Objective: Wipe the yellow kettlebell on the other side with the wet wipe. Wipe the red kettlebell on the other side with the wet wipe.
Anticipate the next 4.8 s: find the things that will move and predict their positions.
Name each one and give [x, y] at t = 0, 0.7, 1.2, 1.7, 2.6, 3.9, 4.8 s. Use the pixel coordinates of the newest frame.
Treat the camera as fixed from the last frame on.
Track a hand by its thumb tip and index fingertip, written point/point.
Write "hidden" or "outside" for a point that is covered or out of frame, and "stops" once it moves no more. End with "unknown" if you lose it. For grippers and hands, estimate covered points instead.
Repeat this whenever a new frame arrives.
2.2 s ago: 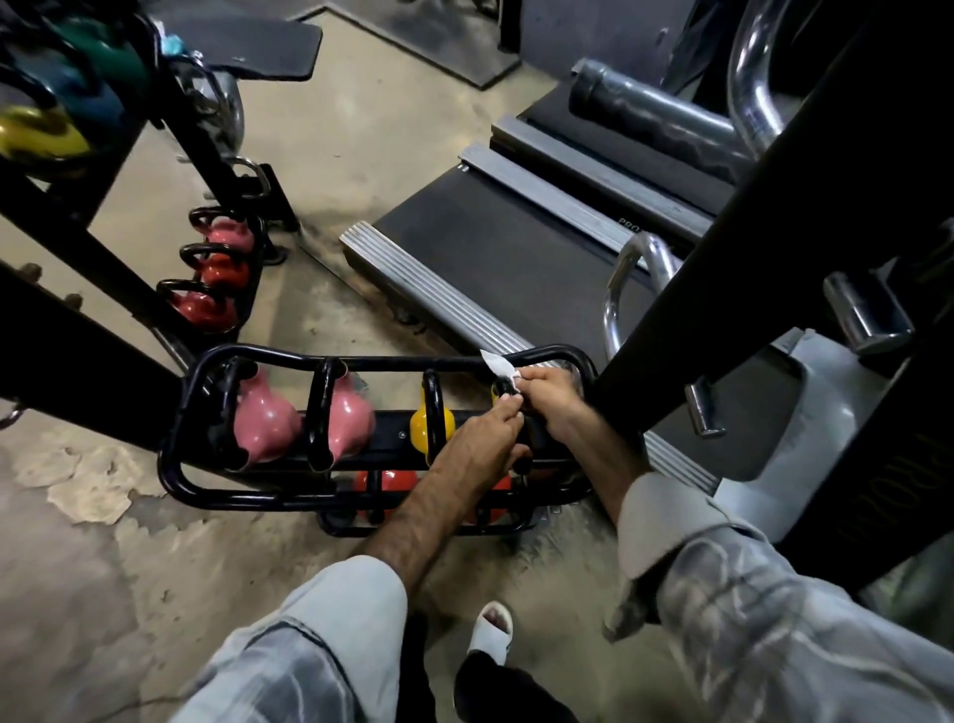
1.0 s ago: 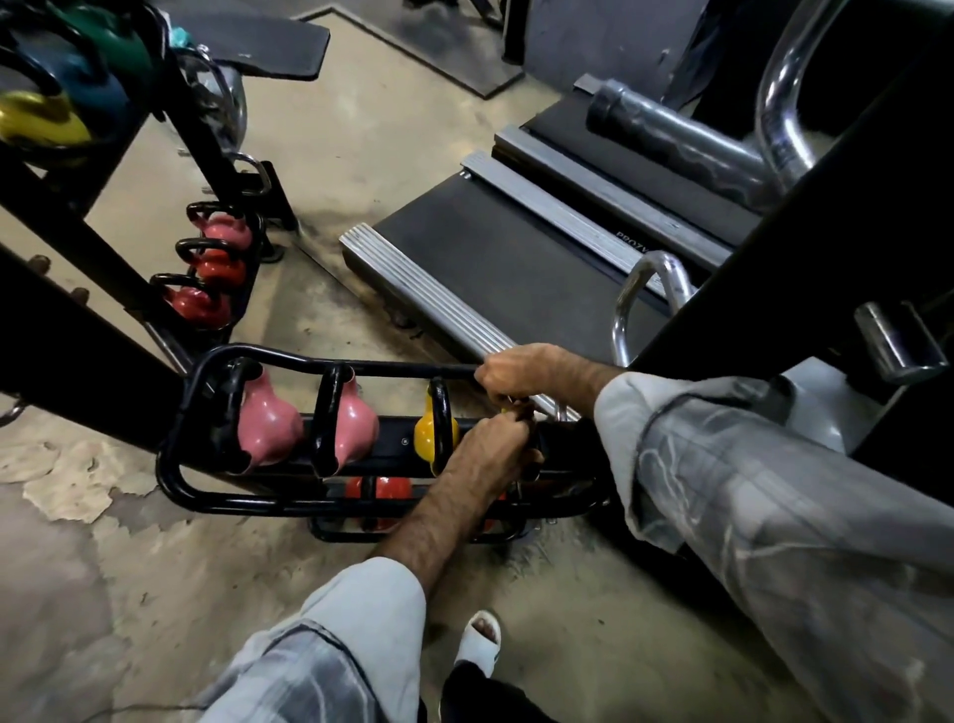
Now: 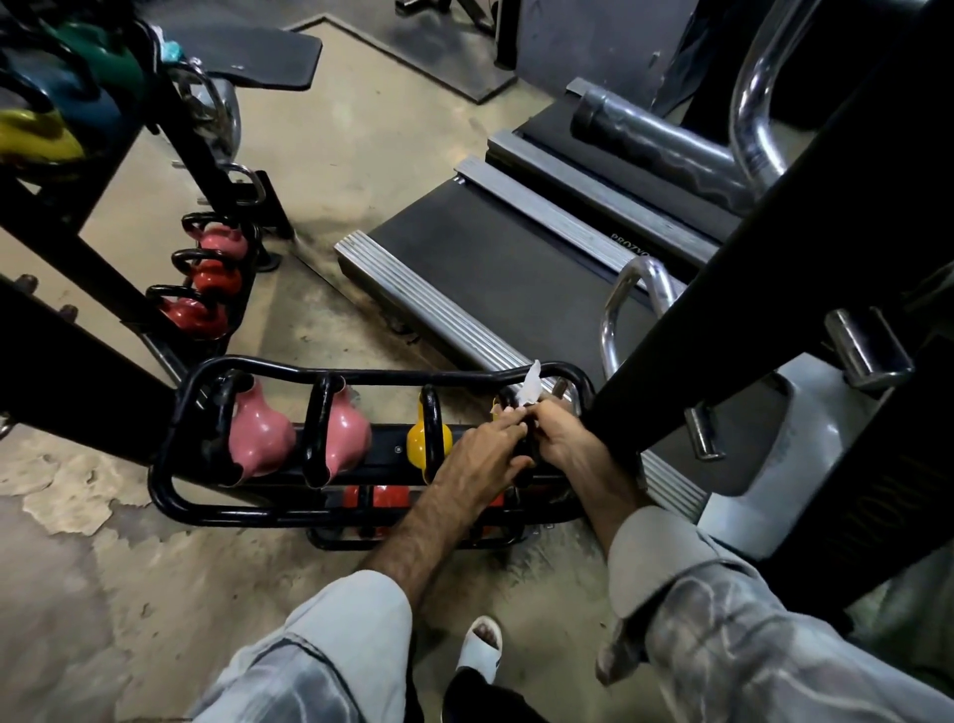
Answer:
white wet wipe: [529, 388] [519, 386] [539, 384] [532, 486] [366, 535] [373, 526] [362, 546]
left hand: [528, 457]/[527, 421] [524, 454]/[526, 417] [512, 462]/[519, 429] [481, 463]/[504, 444] [310, 546]/[322, 547] [364, 522]/[364, 516] [356, 507]/[365, 496]
right hand: [521, 410]/[511, 402] [522, 412]/[517, 398] [555, 409]/[551, 385] [541, 505]/[535, 479] [367, 543]/[365, 527] [378, 524]/[378, 524] [369, 539]/[368, 541]

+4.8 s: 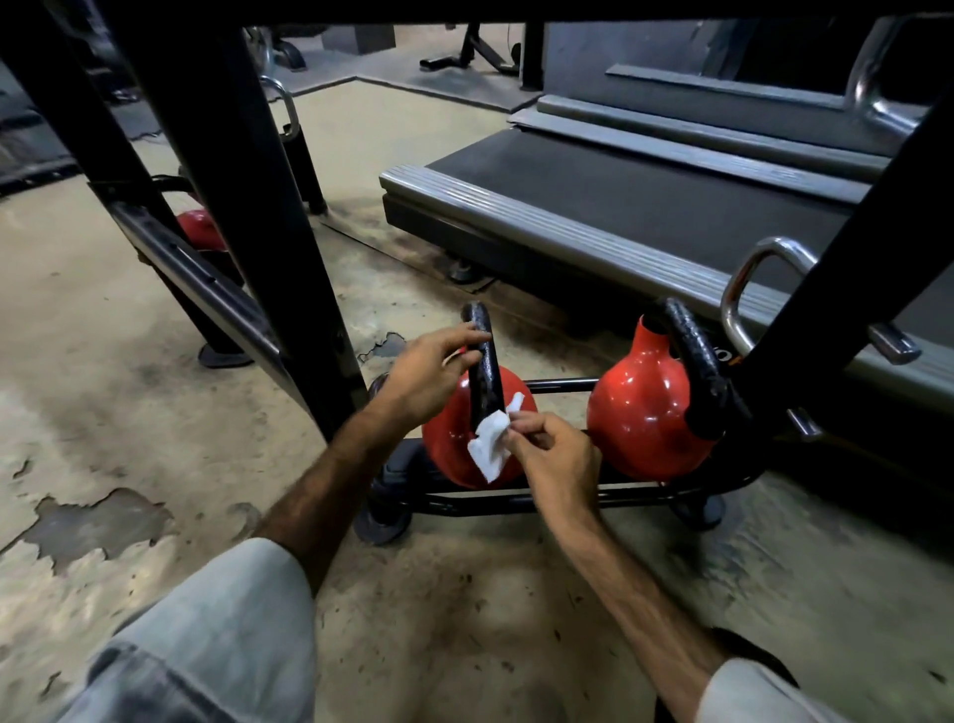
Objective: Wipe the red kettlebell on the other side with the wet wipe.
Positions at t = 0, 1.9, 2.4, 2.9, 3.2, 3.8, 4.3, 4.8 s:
white wet wipe: [492, 443] [462, 436] [467, 431] [472, 426] [497, 394] [516, 385] [508, 386] [490, 364]
left hand: [474, 357]/[489, 337] [454, 345]/[476, 322] [446, 348]/[469, 323] [442, 325]/[464, 314] [471, 354]/[481, 325] [447, 354]/[477, 327] [472, 352]/[482, 325] [479, 362]/[472, 342]
right hand: [503, 430]/[507, 424] [450, 423]/[474, 407] unknown

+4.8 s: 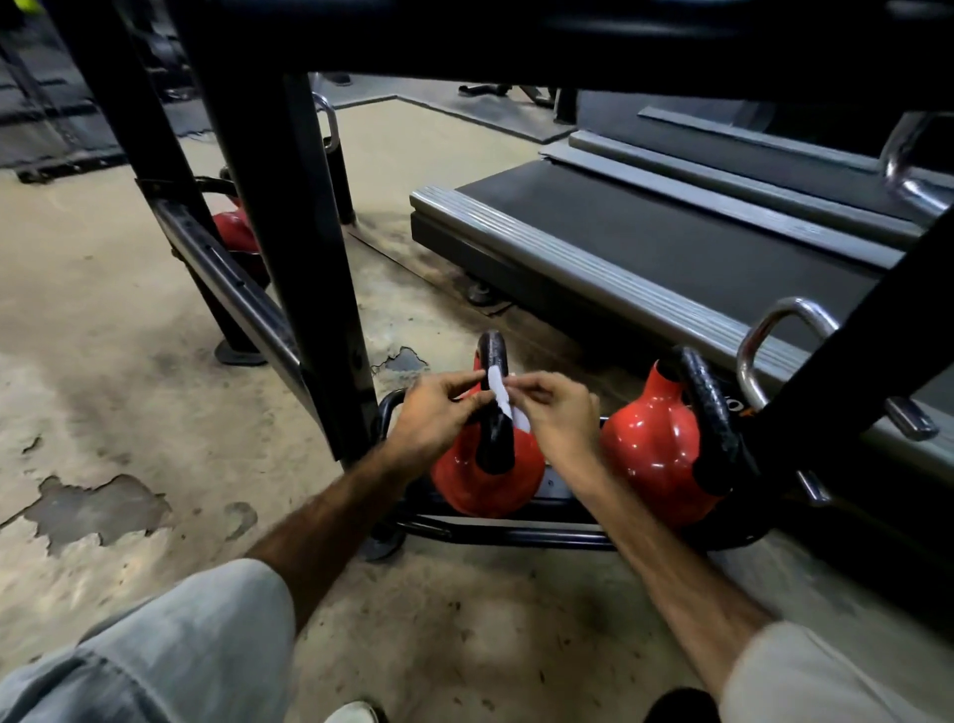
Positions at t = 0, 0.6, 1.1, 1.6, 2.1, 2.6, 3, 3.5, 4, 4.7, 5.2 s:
white wet wipe: [504, 397] [486, 384] [465, 369] [474, 391] [507, 339] [517, 346] [474, 334] [465, 352] [471, 357] [514, 372] [476, 357]
left hand: [494, 394]/[488, 373] [499, 408]/[499, 399] [503, 409]/[494, 416] [503, 406]/[479, 418] [496, 415]/[492, 354] [501, 414]/[501, 345] [500, 414]/[497, 356] stops
right hand: [509, 394]/[507, 384] [492, 381]/[486, 379] [480, 355]/[480, 360] [472, 362]/[470, 370] [511, 350]/[507, 347] [508, 371]/[504, 356] [491, 329]/[469, 329] [482, 342]/[479, 347] [487, 352]/[491, 353] [478, 368]/[467, 375] [476, 363]/[464, 362]

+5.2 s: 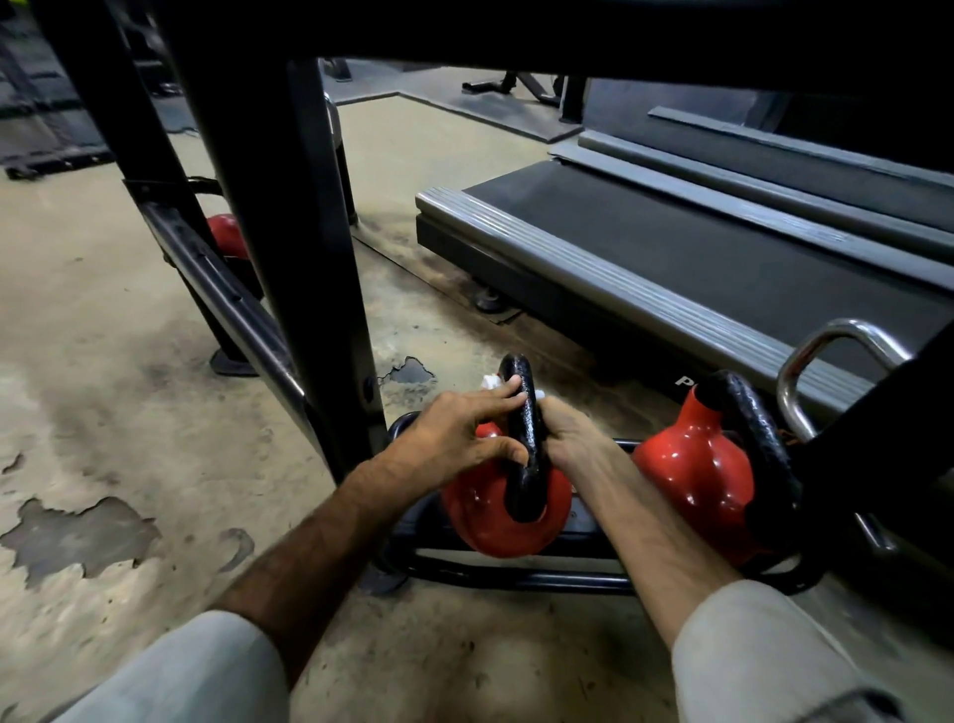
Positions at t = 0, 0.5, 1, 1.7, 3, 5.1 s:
white wet wipe: [498, 385] [536, 401] [556, 435] [852, 504] [801, 479] [770, 453]
left hand: [526, 458]/[523, 392] [527, 458]/[526, 389] [530, 458]/[526, 387] [771, 474]/[799, 449] [772, 457]/[785, 419] [700, 415]/[743, 355]
right hand: [499, 392]/[485, 389] [503, 401]/[484, 403] [546, 468]/[536, 450] [854, 528]/[849, 495] [819, 487]/[812, 470] [799, 458]/[769, 429]

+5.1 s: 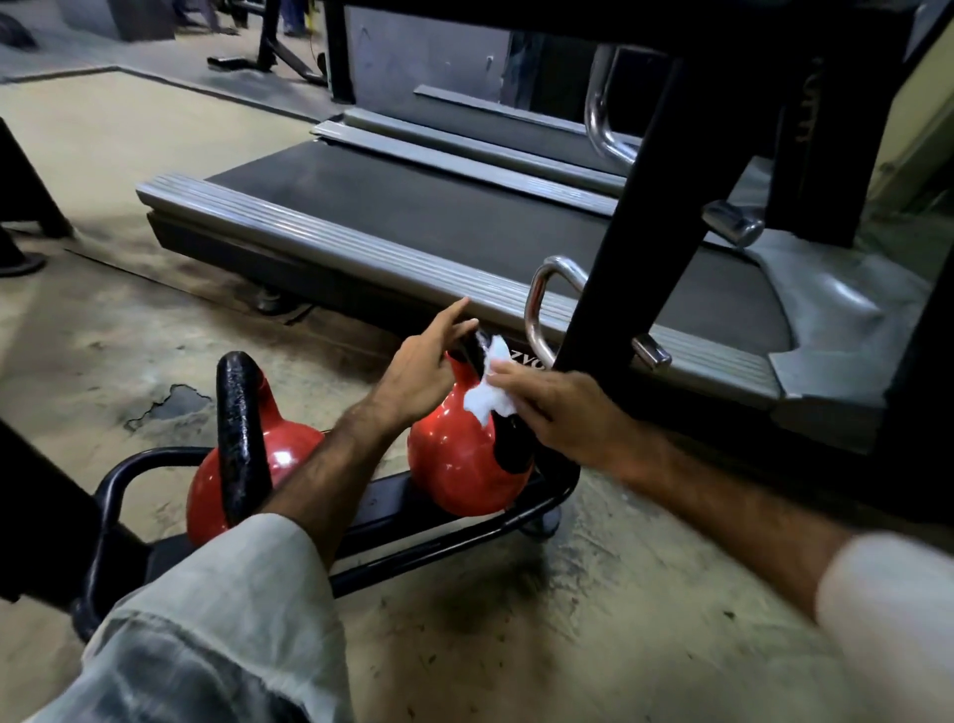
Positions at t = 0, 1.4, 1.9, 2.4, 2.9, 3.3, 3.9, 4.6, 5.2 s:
white wet wipe: [490, 388] [512, 355] [445, 331] [440, 334] [453, 356] [452, 365] [499, 341] [450, 347] [486, 346]
left hand: [439, 368]/[463, 302] [461, 362]/[480, 323] [493, 418]/[492, 375] [506, 412]/[511, 363] [498, 412]/[508, 365] [502, 409]/[507, 366] stops
right hand: [510, 386]/[488, 366] [494, 369]/[477, 370] [460, 326]/[444, 325] [457, 322]/[448, 335] [454, 347]/[467, 351] [460, 358]/[472, 366] [490, 370]/[482, 350] [478, 362]/[447, 354] [492, 363]/[466, 362]

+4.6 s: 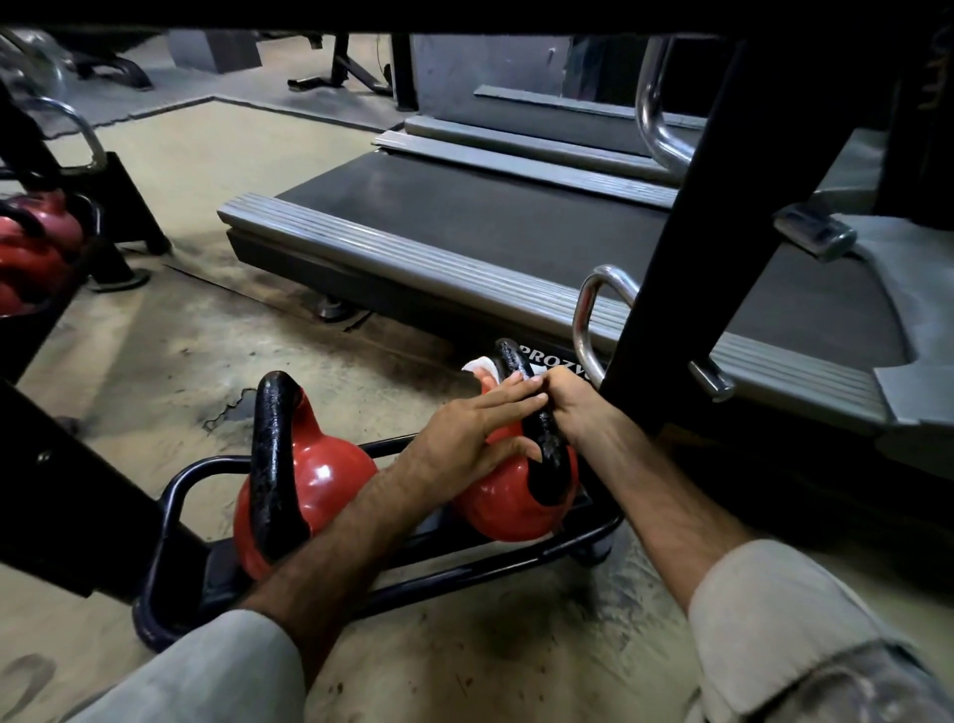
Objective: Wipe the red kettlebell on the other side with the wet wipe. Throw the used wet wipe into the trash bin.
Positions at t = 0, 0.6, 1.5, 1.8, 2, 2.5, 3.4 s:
white wet wipe: [484, 368] [523, 368] [488, 345] [522, 354] [553, 410] hidden hidden
left hand: [538, 444]/[543, 392] [538, 447]/[543, 394] [539, 444]/[546, 393] [532, 448]/[541, 398] [524, 457]/[528, 435] unknown
right hand: [513, 385]/[482, 375] [530, 386]/[501, 385] [497, 345]/[493, 337] [527, 358]/[527, 352] [561, 410]/[562, 405] unknown

